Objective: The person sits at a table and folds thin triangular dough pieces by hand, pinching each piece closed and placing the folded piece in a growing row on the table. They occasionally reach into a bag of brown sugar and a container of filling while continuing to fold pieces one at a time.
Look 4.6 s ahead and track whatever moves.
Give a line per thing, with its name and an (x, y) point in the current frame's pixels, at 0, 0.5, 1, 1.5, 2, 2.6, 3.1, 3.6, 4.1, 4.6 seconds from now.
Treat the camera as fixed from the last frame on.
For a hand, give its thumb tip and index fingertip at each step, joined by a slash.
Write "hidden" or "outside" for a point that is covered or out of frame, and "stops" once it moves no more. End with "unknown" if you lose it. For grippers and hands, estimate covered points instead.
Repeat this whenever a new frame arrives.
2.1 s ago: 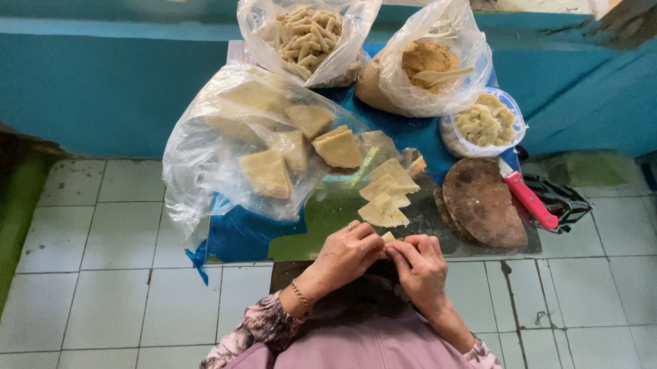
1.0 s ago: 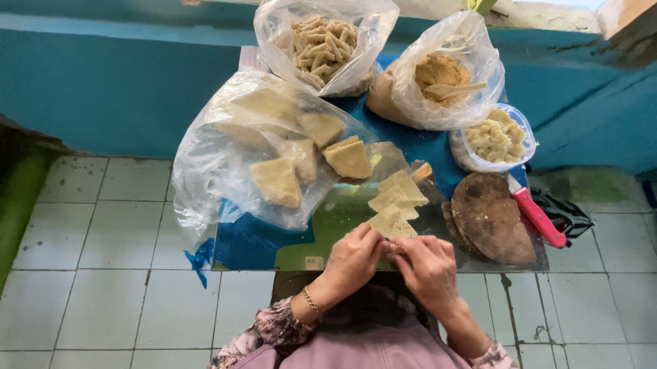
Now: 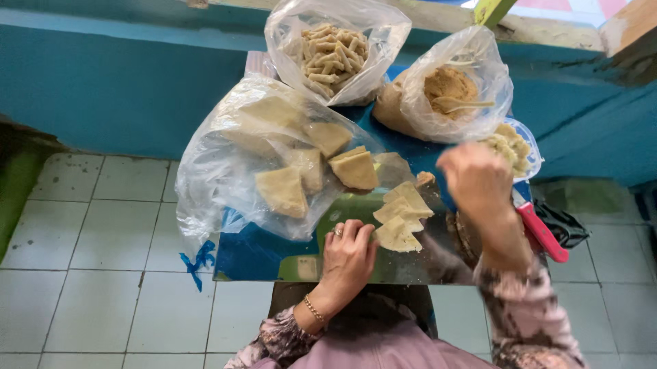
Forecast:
white plastic spoon: (462, 105) (464, 114) (466, 122) (405, 230) (405, 231) (433, 162) (454, 109) stops
thin triangular dough piece: (397, 237) (397, 237) (397, 237) (397, 237) (397, 237) (397, 237) (396, 238) (398, 238) (396, 241) (388, 247)
left hand: (376, 242)/(372, 231) (378, 237)/(372, 236) (377, 236)/(375, 227) (379, 247)/(392, 229) (373, 244)/(378, 235) (376, 236)/(370, 234) (378, 242)/(376, 228) (380, 247)/(383, 237) (374, 248)/(381, 241) (376, 259)/(374, 257)
right hand: (454, 152)/(456, 151) (445, 93)/(456, 93) (472, 117)/(473, 119) (415, 231)/(417, 226) (423, 236)/(420, 224) (449, 101)/(452, 97) (407, 241)/(412, 239) (409, 244)/(414, 239) (397, 254)/(401, 237) (390, 258)/(387, 254)

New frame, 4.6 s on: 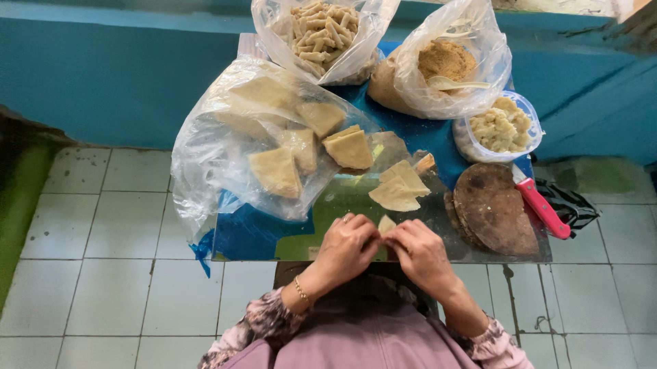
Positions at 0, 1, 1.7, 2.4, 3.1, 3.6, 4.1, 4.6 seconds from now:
left hand: (377, 241)/(375, 239) (382, 248)/(378, 243) (381, 244)/(386, 237) (384, 244)/(385, 240) (379, 236)/(384, 230) (381, 233)/(381, 223) (376, 207)/(377, 206) (392, 225)/(391, 218)
right hand: (392, 240)/(389, 236) (391, 242)/(390, 236) (394, 241)/(391, 231) (396, 242)/(395, 234) (394, 238)/(393, 232) (390, 240)/(393, 216) (401, 199)/(403, 192) (440, 25)/(441, 23)

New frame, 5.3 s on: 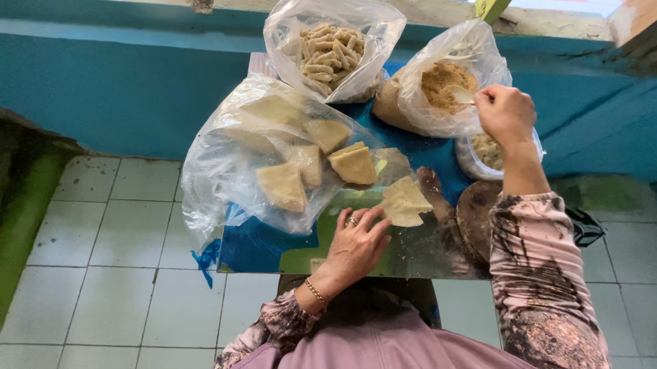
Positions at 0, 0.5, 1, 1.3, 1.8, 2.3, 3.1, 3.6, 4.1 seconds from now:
white plastic spoon: (467, 97) (420, 201) (416, 205) (417, 202) (454, 92) (447, 102) stops
thin triangular dough piece: (401, 208) (401, 208) (401, 208) (401, 208) (401, 208) (403, 208) (401, 209) (399, 204) (390, 238)
left hand: (386, 239)/(388, 222) (382, 228)/(388, 206) (381, 226)/(393, 207) (385, 228)/(398, 209) (378, 205)/(370, 202) (382, 211)/(377, 209) (387, 212)/(384, 209) (383, 222)/(391, 215) (377, 242)/(382, 241)
right hand: (473, 91)/(475, 93) (436, 196)/(436, 192) (422, 206)/(424, 204) (429, 203)/(429, 201) (463, 86)/(468, 87) (418, 217)/(425, 215) (416, 220)/(423, 214) (404, 229)/(405, 213) (397, 247)/(394, 241)

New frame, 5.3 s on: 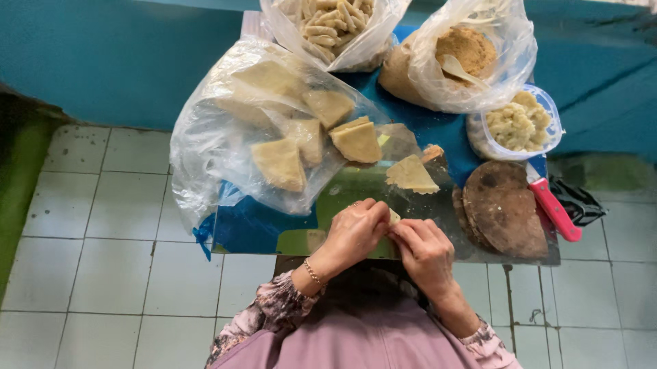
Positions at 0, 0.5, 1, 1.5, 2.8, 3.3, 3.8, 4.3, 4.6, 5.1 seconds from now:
thin triangular dough piece: (412, 176) (412, 176) (412, 176) (412, 176) (397, 199) (398, 212) (394, 211) (403, 216) stops
left hand: (385, 222)/(382, 220) (386, 228)/(382, 225) (380, 228)/(381, 225) (379, 229)/(384, 215) (390, 222)/(391, 207) (388, 226)/(388, 219) (392, 230)/(389, 224) stops
right hand: (395, 234)/(394, 226) (392, 233)/(393, 225) (399, 234)/(397, 223) (393, 236)/(394, 213) (409, 219)/(405, 212) (512, 158)/(529, 150) (400, 230)/(398, 199) (452, 188)/(456, 168) (517, 133)/(533, 105) (508, 121)/(507, 104)

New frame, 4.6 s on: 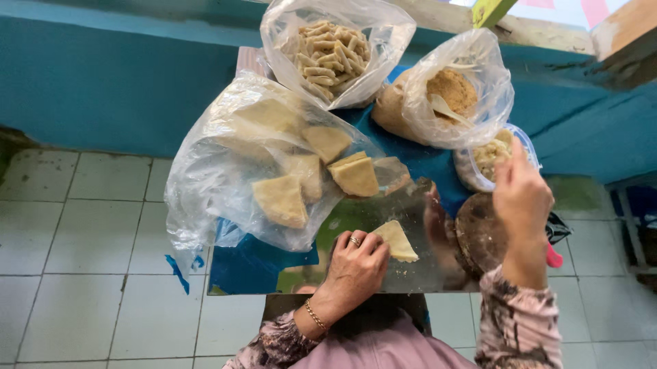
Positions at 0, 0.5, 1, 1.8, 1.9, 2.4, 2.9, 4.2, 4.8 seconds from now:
white plastic spoon: (448, 110) (448, 110) (429, 160) (403, 231) (401, 232) (395, 240) (447, 170) (450, 113) (450, 113)
thin triangular dough piece: (395, 242) (395, 241) (391, 238) (380, 236) (380, 236) (377, 236) stops
left hand: (384, 256)/(383, 251) (384, 257)/(383, 251) (381, 259)/(378, 252) (350, 238)/(356, 227) (355, 244)/(364, 229) (366, 259)/(378, 243) (365, 258)/(375, 239) (370, 254)/(370, 243) (361, 251)/(358, 238)
right hand: (495, 162)/(507, 137) (487, 152)/(485, 136) (447, 102)/(447, 102) (419, 228)/(417, 221) (416, 235)/(412, 226) (416, 253)/(406, 235) (465, 182)/(460, 176) (393, 254)/(394, 238) (393, 257)/(396, 245)

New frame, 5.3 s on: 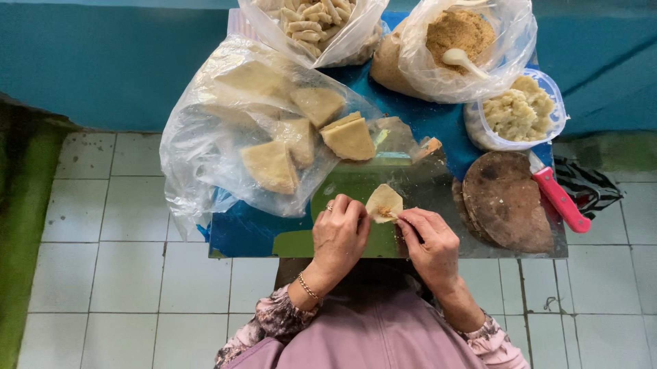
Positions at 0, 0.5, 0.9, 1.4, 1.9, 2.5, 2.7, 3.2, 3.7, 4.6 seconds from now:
thin triangular dough piece: (384, 205) (388, 203) (388, 201) (388, 207) (387, 210) (388, 205) (391, 204) (395, 204) (398, 104) hidden
small stack of triangular dough pieces: (348, 138) (348, 138) (348, 138) (348, 138) (348, 138) (348, 138) (348, 138) (348, 138) (348, 138) (366, 127)
left hand: (370, 216)/(362, 215) (384, 227)/(381, 217) (377, 224)/(378, 218) (383, 223)/(378, 221) (375, 232)/(382, 224) (378, 222)/(384, 216) (380, 218)/(384, 214) (378, 216)/(386, 209) (370, 198)/(377, 187) (375, 187)/(381, 159)
right hand: (403, 220)/(403, 213) (397, 231)/(395, 214) (397, 230)/(391, 213) (392, 221)/(394, 214) (393, 223)/(394, 217) (393, 217)/(394, 212) (395, 221)/(394, 212) (397, 230)/(397, 206) (407, 112)/(403, 103) (380, 114)/(380, 109)

